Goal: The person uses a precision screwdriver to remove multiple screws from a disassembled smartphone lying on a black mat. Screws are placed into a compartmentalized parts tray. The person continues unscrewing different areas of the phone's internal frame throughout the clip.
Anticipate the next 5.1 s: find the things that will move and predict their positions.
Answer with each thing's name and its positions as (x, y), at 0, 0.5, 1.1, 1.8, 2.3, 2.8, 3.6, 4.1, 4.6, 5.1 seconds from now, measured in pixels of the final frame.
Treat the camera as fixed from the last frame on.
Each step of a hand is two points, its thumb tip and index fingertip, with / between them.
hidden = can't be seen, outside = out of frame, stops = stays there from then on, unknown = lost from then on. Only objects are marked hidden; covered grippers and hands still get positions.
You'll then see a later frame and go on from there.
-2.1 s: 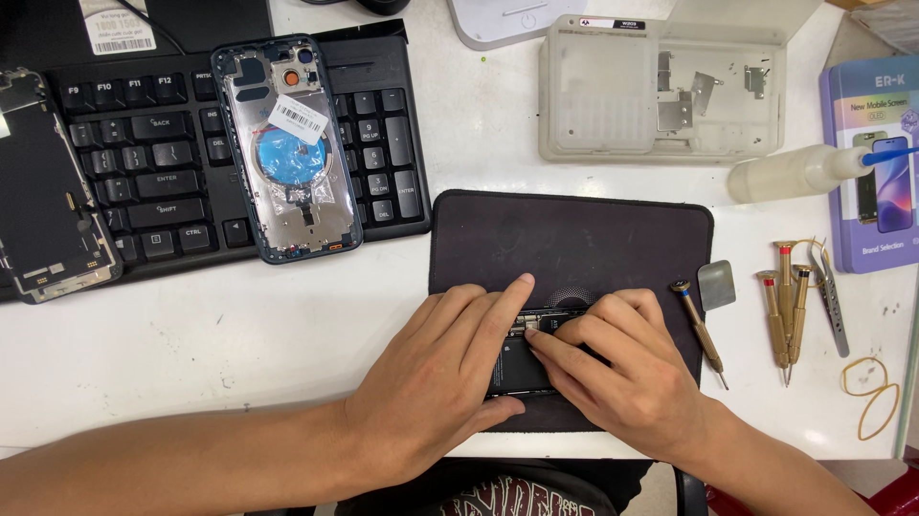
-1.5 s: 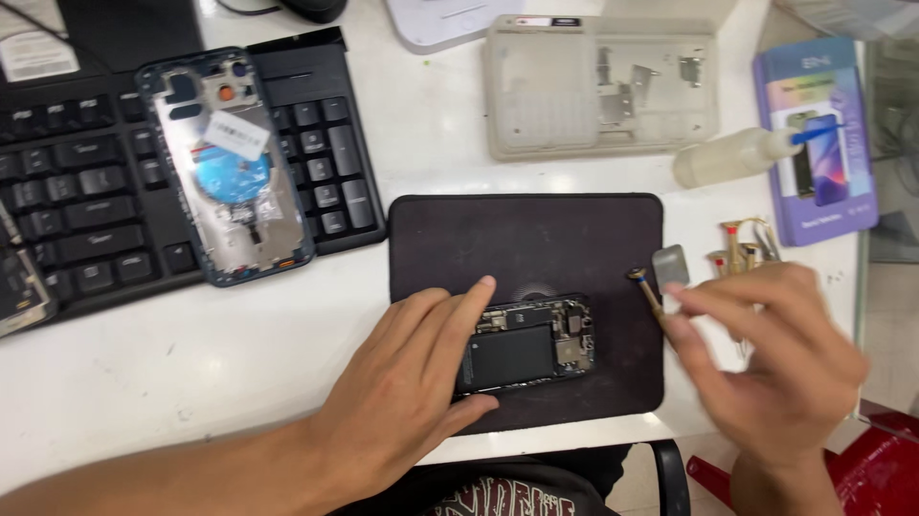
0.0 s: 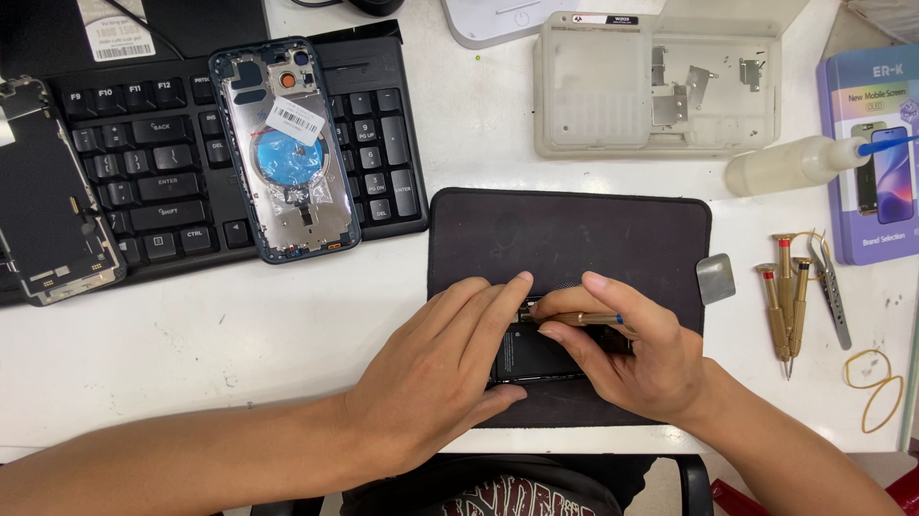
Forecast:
gold screwdriver with blue band: (582, 318) (541, 324) hidden hidden hidden hidden (711, 332) (803, 364) (812, 351) (751, 324)
left hand: (516, 406)/(521, 280) (516, 402)/(518, 275) (508, 400)/(514, 276) (514, 402)/(521, 268) (516, 402)/(518, 264) (526, 403)/(520, 262) (571, 338)/(568, 323) (695, 135)/(721, 123) (579, 338)/(600, 235) (532, 407)/(546, 289)
right hand: (551, 330)/(591, 276) (517, 365)/(541, 341) (533, 374)/(555, 365) (573, 376)/(554, 349) (559, 377)/(524, 319) (548, 364)/(518, 286) (675, 344)/(718, 260) (776, 356)/(840, 319) (790, 341)/(820, 329) (728, 332)/(735, 308)

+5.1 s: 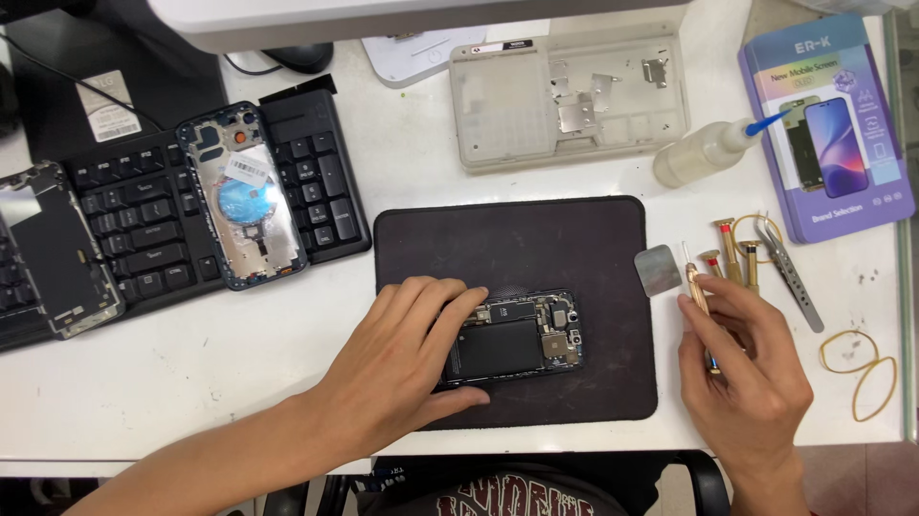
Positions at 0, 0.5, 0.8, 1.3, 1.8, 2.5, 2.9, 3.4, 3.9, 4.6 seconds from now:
opened smartphone with exposed battery: (495, 338) (501, 340) (501, 338) (497, 335) (499, 337) (499, 337) (500, 336) (500, 338) (483, 326) (518, 302)
gold screwdriver with blue band: (701, 310) (698, 299) stops
left hand: (482, 405)/(479, 293) (485, 313)/(480, 305) (483, 308)/(480, 305) (492, 386)/(477, 326) (490, 397)/(474, 325) (489, 395)/(475, 325) (493, 395)/(479, 331) (450, 364)/(448, 312) (468, 392)/(421, 272) (505, 405)/(484, 301)
right hand: (689, 320)/(684, 295) (686, 315)/(682, 290) (685, 317)/(679, 290) (680, 314)/(675, 287) (681, 314)/(676, 287) (681, 317)/(675, 288) (682, 316)/(678, 288) (685, 312)/(679, 289) (689, 317)/(680, 290) (760, 280)/(768, 262)

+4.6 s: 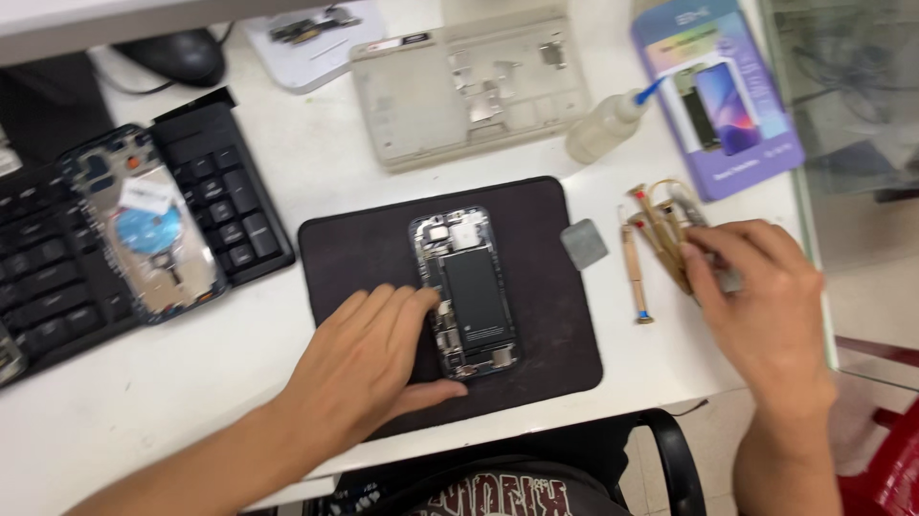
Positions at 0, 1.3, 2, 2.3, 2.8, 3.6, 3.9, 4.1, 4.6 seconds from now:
gold screwdriver with black band: (682, 244) (503, 328) hidden hidden hidden (525, 305) (536, 317) (509, 341) (497, 344)
left hand: (461, 396)/(428, 296) (459, 389)/(439, 316) (450, 390)/(436, 318) (452, 397)/(437, 319) (468, 389)/(444, 332) (467, 374)/(459, 347) (452, 344)/(446, 331) stops
right hand: (689, 244)/(694, 226) (489, 344)/(504, 292) (476, 392)/(472, 389) (458, 404)/(427, 375) (482, 376)/(415, 319) (518, 322)/(515, 237) (518, 325)/(548, 263) (506, 356)/(501, 309) (497, 360)/(486, 313)

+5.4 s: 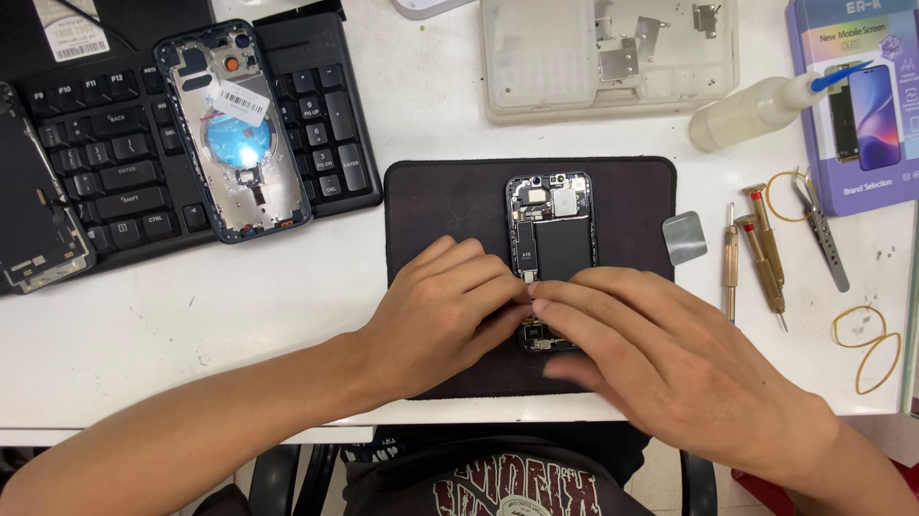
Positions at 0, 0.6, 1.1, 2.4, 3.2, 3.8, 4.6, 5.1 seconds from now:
gold screwdriver with black band: (595, 327) (604, 326) (639, 299) (639, 306) (695, 300) (754, 324) (750, 337) (747, 336)
left hand: (525, 318)/(522, 304) (534, 324)/(520, 314) (533, 329)/(532, 313) (527, 320)/(526, 311) (532, 333)/(529, 323) (621, 161)/(614, 147) (690, 41)/(680, 41) (669, 46)/(658, 53)
right hand: (566, 370)/(539, 302) (592, 353)/(586, 271) (621, 312)/(643, 232) (625, 314)/(643, 238) (672, 301)/(718, 230) (736, 319)/(797, 262) (734, 333)/(800, 279) (733, 332)/(796, 277)

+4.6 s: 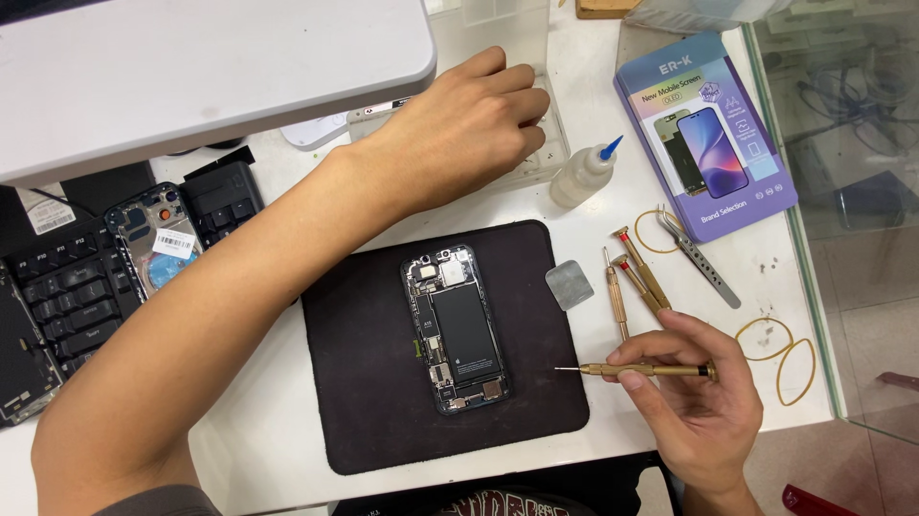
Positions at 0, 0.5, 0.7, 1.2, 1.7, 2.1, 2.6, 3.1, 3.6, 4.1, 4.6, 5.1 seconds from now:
gold screwdriver with black band: (640, 370) (637, 369) (637, 367) (651, 367) (511, 383) (492, 381) (452, 390) (477, 387) (446, 385) (455, 381) (530, 381) (514, 389)
left hand: (511, 142)/(505, 143) (502, 146)/(495, 152) (503, 142)/(500, 146) (437, 325)/(444, 300) (410, 406)/(415, 386) (407, 413)/(424, 390) (408, 406)/(425, 377) (412, 402)/(426, 379) (414, 403)/(422, 383) (411, 403)/(419, 383) (403, 399)/(414, 377) (410, 403)/(418, 383)
right hand: (630, 368)/(667, 310) (627, 368)/(663, 309) (626, 366)/(661, 308) (636, 360)/(693, 305) (501, 395)/(503, 344) (492, 397)/(482, 359) (472, 437)/(456, 411) (504, 406)/(492, 374) (457, 401)/(454, 375) (458, 383)/(455, 350) (532, 380)/(544, 347) (519, 404)/(516, 364)

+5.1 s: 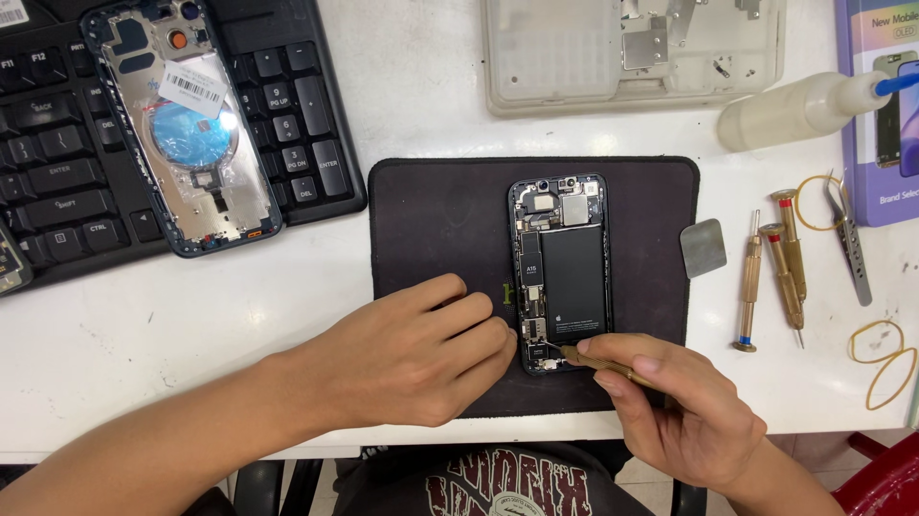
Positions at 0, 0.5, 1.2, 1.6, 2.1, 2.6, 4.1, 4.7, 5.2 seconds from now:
gold screwdriver with black band: (615, 367) (603, 347) (650, 363) (620, 361) (612, 389) (606, 388) (540, 381) hidden hidden
left hand: (484, 362)/(498, 339) (483, 360)/(500, 335) (486, 358)/(499, 337) (489, 362)/(502, 341) (493, 363)/(507, 344) (505, 371)/(509, 349) (547, 95)/(560, 23) (549, 79)/(565, 8) (557, 83)/(570, 10)
right hand: (606, 379)/(636, 343) (606, 368)/(636, 336) (642, 368)/(688, 331) (616, 368)/(638, 331) (617, 402)/(649, 373) (615, 403)/(640, 376) (554, 424)/(537, 397) (557, 435)/(539, 422) (563, 417)/(556, 415)

